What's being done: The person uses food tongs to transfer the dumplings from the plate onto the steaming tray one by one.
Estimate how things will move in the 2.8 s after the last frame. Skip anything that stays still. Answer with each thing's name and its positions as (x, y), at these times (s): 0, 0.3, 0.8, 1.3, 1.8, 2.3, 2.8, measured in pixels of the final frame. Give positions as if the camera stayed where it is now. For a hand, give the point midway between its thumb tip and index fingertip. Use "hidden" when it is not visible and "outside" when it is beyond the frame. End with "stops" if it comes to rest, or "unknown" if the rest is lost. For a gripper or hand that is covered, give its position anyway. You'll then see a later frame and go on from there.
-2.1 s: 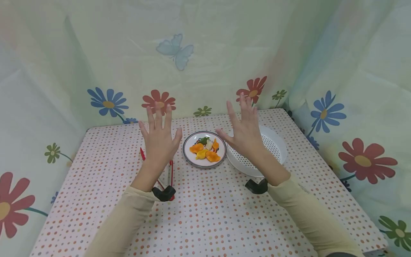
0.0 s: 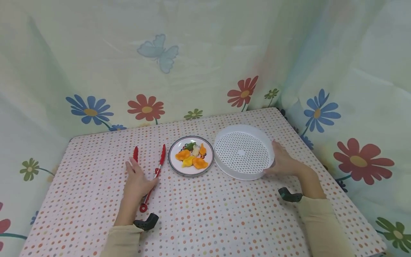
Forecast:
red and steel food tongs: (149, 171) (147, 167) (141, 159) (149, 147) (160, 163) stops
left hand: (154, 167) (156, 169) (145, 164) (154, 151) (163, 168) (167, 170) (167, 169)
right hand: (277, 156) (273, 153) (269, 152) stops

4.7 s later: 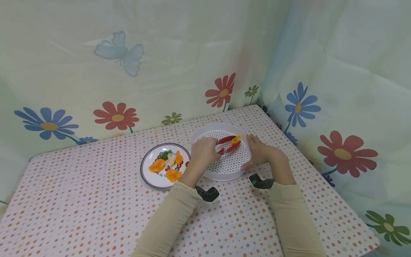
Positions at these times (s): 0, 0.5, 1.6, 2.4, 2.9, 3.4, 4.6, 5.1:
red and steel food tongs: (222, 146) (222, 147) (136, 146) (125, 168) (128, 167) (126, 168) (129, 162) (185, 151)
orange dumpling: (157, 166) (157, 166) (157, 166) (157, 166) (156, 163) (154, 162) (159, 156) (209, 149)
left hand: (229, 152) (228, 154) (143, 146) (132, 169) (134, 168) (134, 169) (136, 165) (191, 151)

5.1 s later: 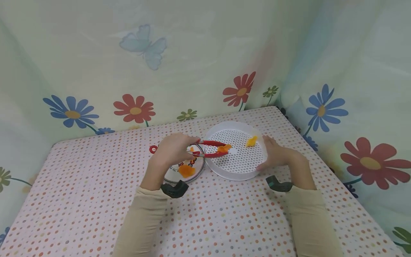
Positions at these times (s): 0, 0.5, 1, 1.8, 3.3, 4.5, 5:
red and steel food tongs: (201, 148) (221, 143) (222, 143) (185, 127) (155, 151) (186, 138) (225, 152)
orange dumpling: (224, 148) (237, 140) stops
green dumpling: (179, 150) (179, 150) (179, 150) (179, 150) (177, 148) (209, 132) (245, 153)
left hand: (207, 149) (227, 145) (228, 148) (191, 128) (158, 152) (192, 142) (232, 154)

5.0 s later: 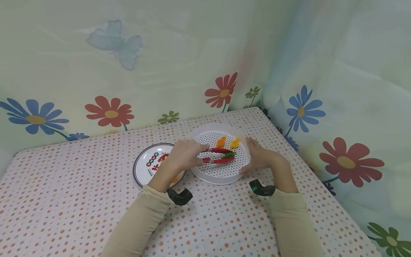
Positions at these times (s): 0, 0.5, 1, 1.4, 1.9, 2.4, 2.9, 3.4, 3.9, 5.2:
red and steel food tongs: (209, 155) (209, 155) (209, 153) (191, 139) (133, 156) (136, 156) (137, 160) (139, 161) (137, 150) (193, 149)
white dumpling: (166, 159) (166, 159) (166, 159) (166, 159) (166, 159) (166, 159) (166, 159) (164, 155) (164, 144) (215, 149)
left hand: (217, 157) (216, 156) (215, 154) (195, 140) (141, 157) (141, 158) (142, 160) (145, 162) (145, 153) (200, 150)

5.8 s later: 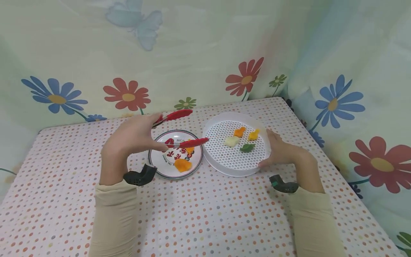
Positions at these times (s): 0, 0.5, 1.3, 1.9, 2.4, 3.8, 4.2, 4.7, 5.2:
red and steel food tongs: (170, 131) (168, 145) (161, 143) (163, 142) (194, 142) (208, 144) (163, 145) (161, 146) (158, 147)
orange dumpling: (190, 149) (190, 149) (185, 143) (187, 141) (220, 141) (233, 149) stops
left hand: (176, 134) (170, 151) (167, 145) (170, 144) (200, 144) (213, 145) (171, 144) (167, 144) (163, 146)

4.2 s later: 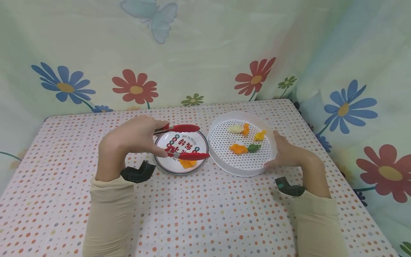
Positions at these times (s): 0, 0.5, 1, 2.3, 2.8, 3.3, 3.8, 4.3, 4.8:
red and steel food tongs: (170, 141) (168, 141) (165, 142) (162, 139) (161, 137) (162, 141) (162, 143) (163, 144) (169, 131)
orange dumpling: (187, 163) (187, 163) (187, 163) (187, 163) (187, 163) (187, 163) (187, 163) (186, 146) (196, 129)
left hand: (178, 140) (174, 140) (170, 142) (169, 139) (168, 137) (168, 140) (169, 142) (171, 144) (178, 134)

